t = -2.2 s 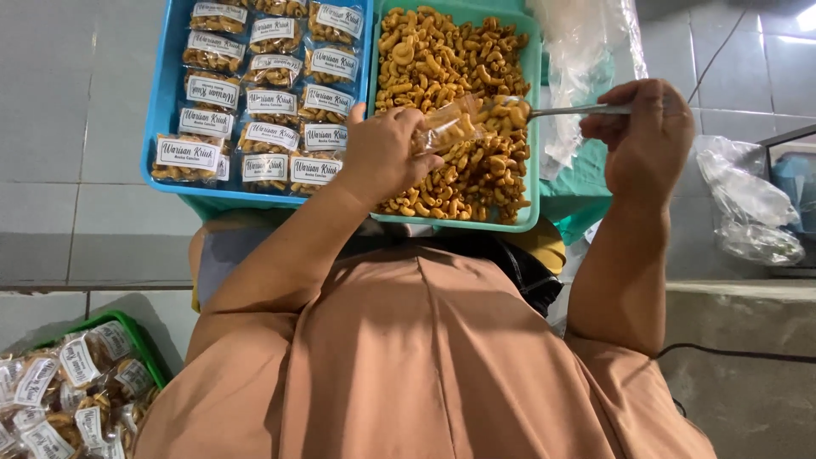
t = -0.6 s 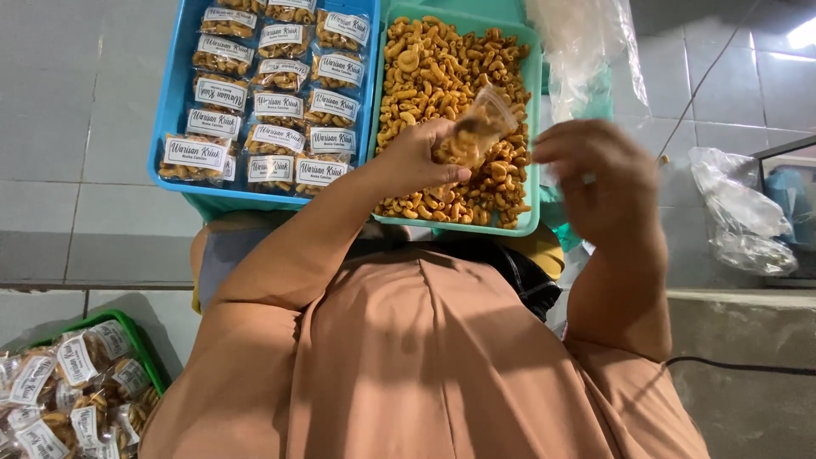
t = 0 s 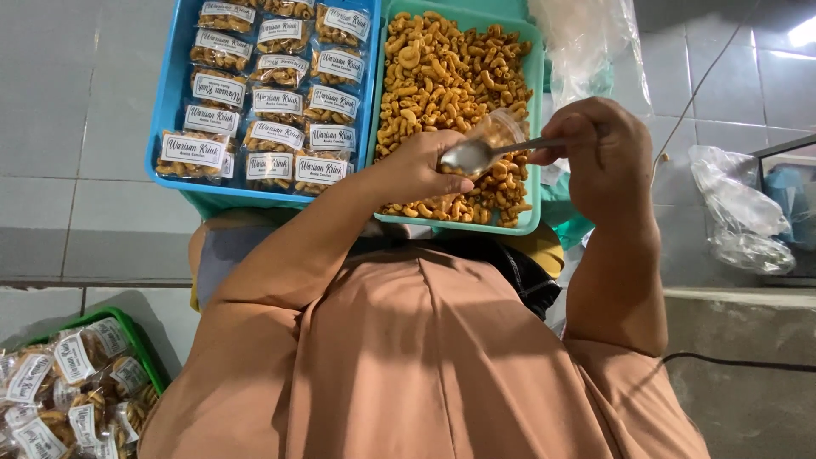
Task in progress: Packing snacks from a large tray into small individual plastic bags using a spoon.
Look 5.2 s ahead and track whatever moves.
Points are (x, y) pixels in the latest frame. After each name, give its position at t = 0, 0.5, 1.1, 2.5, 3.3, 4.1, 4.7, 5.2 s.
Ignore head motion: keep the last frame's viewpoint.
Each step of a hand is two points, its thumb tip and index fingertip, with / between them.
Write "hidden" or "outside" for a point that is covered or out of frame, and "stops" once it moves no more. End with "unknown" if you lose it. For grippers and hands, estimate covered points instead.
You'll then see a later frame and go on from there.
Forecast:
metal spoon: (510, 148) (514, 159) (505, 155) (525, 145) (494, 188) (508, 193) stops
small clear plastic snack bag: (482, 142) (479, 150) (480, 150) (474, 145) (466, 115) (445, 96) (432, 97) (440, 105)
left hand: (474, 186)/(467, 169) (462, 197)/(471, 142) (467, 200)/(476, 160) (457, 182)/(458, 158) (458, 170)/(459, 129) (443, 135)/(440, 127) (430, 133)/(432, 120) (436, 141)/(438, 130)
right hand: (565, 110)/(546, 131) (534, 164)/(537, 166) (576, 106)/(555, 127) (620, 143)/(581, 151) (529, 177)/(526, 167) (590, 145)/(582, 139) (569, 168)/(575, 138) (576, 150)/(577, 146)

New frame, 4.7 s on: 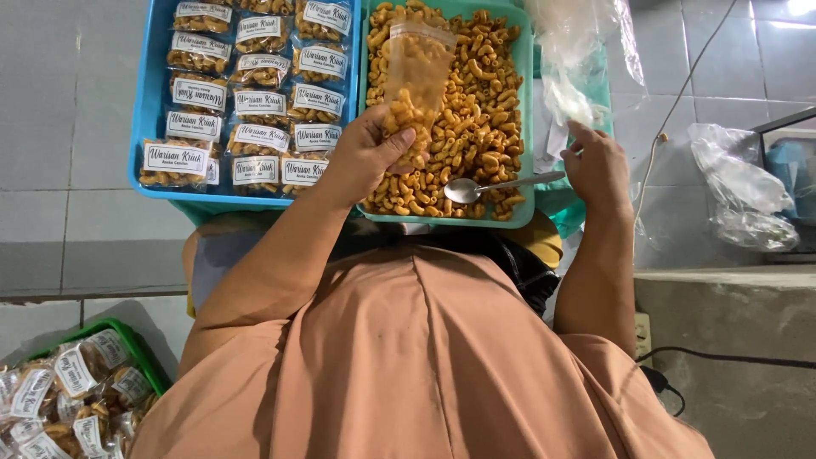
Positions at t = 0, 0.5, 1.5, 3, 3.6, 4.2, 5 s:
small clear plastic snack bag: (414, 93) (424, 100) (457, 138) (469, 139) (470, 141) (463, 143) (463, 154)
white Warisan Kriuk paper label: hidden hidden (540, 144) (513, 138) (506, 142) (489, 149) (451, 153)
left hand: (415, 130)/(417, 116) (422, 138)/(424, 126) (422, 152)/(429, 120) (448, 168)/(442, 114) (440, 156)/(420, 114) (409, 127)/(421, 122) (412, 129)/(426, 125)
right hand: (562, 157)/(567, 125) (569, 137)/(570, 133) (598, 136)/(579, 121) (561, 135)/(543, 118) (554, 140)/(542, 125) (552, 179)/(535, 138) (526, 200)/(496, 164)

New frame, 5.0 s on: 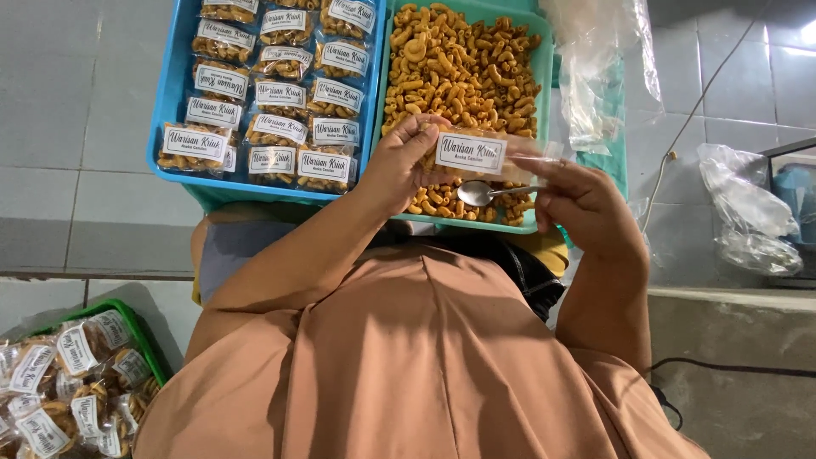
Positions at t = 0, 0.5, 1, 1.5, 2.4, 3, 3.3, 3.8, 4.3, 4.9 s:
small clear plastic snack bag: (482, 154) (488, 166) (491, 171) (493, 160) (486, 182) (487, 198) (480, 204) (469, 195) (464, 179) (339, 115)
white Warisan Kriuk paper label: (471, 153) (461, 162) (463, 162) hidden hidden hidden hidden hidden hidden (341, 110)
left hand: (433, 127)/(446, 124) (442, 133)/(453, 127) (451, 138)/(463, 131) (470, 163)/(482, 128) (476, 163)/(491, 155) (481, 165)/(487, 159) (465, 162)/(485, 162) (448, 170)/(467, 163) (476, 199)/(478, 157) (336, 112)/(320, 95)
right hand: (543, 204)/(516, 166) (531, 210)/(498, 176) (532, 168)/(526, 140) (521, 155)/(520, 148) (493, 164)/(500, 160) (495, 184)/(501, 168) (488, 192)/(492, 177) (476, 200)/(473, 165) (466, 199)/(489, 191) (500, 174)/(493, 153)

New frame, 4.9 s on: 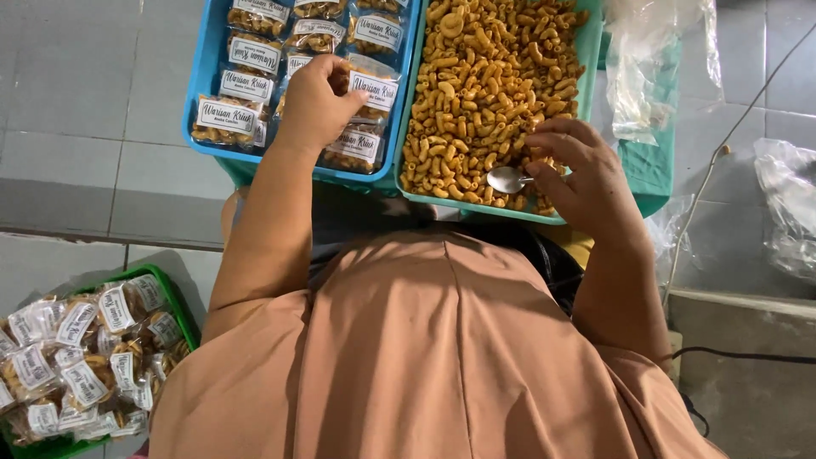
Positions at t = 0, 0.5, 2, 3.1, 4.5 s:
small clear plastic snack bag: hidden hidden hidden (500, 128) (486, 148)
left hand: (366, 92)/(350, 73) (364, 102)/(347, 64) (418, 119)/(416, 101) (481, 104)/(500, 100) (493, 127)/(508, 135)
right hand: (533, 163)/(527, 140) (589, 145)/(584, 125) (605, 111)/(617, 96) (499, 181)/(486, 176) (500, 145)/(497, 131)

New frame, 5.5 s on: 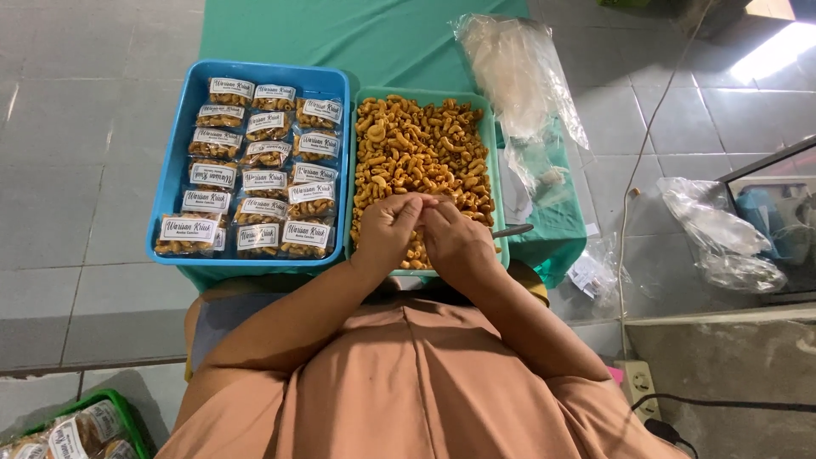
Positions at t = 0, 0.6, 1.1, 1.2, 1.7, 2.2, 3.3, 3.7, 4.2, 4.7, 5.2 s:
metal spoon: (495, 233) (495, 233) (495, 233) (495, 233) (495, 233) (495, 233) (495, 233) (495, 233) (495, 233) (495, 233) (467, 241)
small clear plastic snack bag: (418, 217) hidden hidden hidden (425, 224) (430, 216) (437, 216) (433, 223) (440, 227) (434, 220) (409, 198)
left hand: (420, 194)/(434, 194) (447, 225)/(453, 216) (452, 238)/(457, 227) (451, 239)/(455, 227) (426, 236)/(435, 200) (417, 223)/(428, 189) (415, 221)/(429, 189) (428, 229)/(433, 192) (427, 237)/(433, 202) (419, 228)/(423, 201) (406, 215)/(398, 183)
right hand: (420, 222)/(424, 217) (420, 252)/(432, 246) (417, 250)/(421, 239) (416, 252)/(419, 241) (427, 226)/(410, 231) (448, 221)/(418, 212) (441, 233)/(420, 203) (435, 241)/(410, 222) (427, 252)/(403, 229) (447, 244)/(418, 219) (465, 248)/(471, 231)

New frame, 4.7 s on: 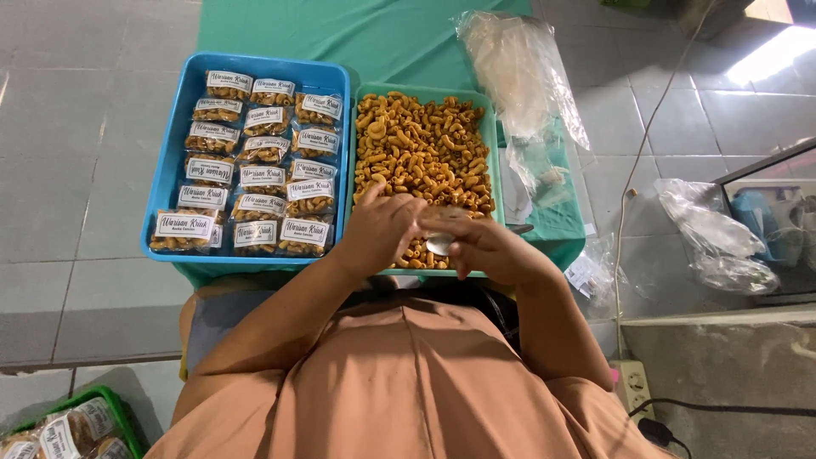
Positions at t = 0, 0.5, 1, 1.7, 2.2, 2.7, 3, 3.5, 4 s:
metal spoon: (477, 237) (471, 240) (475, 244) (495, 210) (512, 221) (503, 217) (504, 217) (486, 220) (492, 209)
small clear plastic snack bag: (436, 219) (411, 196) (410, 193) (425, 198) (420, 189) (411, 180) stops
left hand: (420, 227)/(425, 200) (407, 213)/(400, 181) (406, 209)/(396, 181) (422, 213)/(413, 184) (419, 206)/(409, 177) (411, 207)/(398, 174) (412, 208)/(398, 177) stops
right hand: (450, 244)/(421, 218) (466, 248)/(472, 230) (483, 246)/(482, 238) (502, 219)/(502, 212) (534, 231)/(533, 201) (501, 213)/(510, 188) (513, 203)/(516, 209) (492, 205)/(492, 216) (535, 183)/(512, 199)

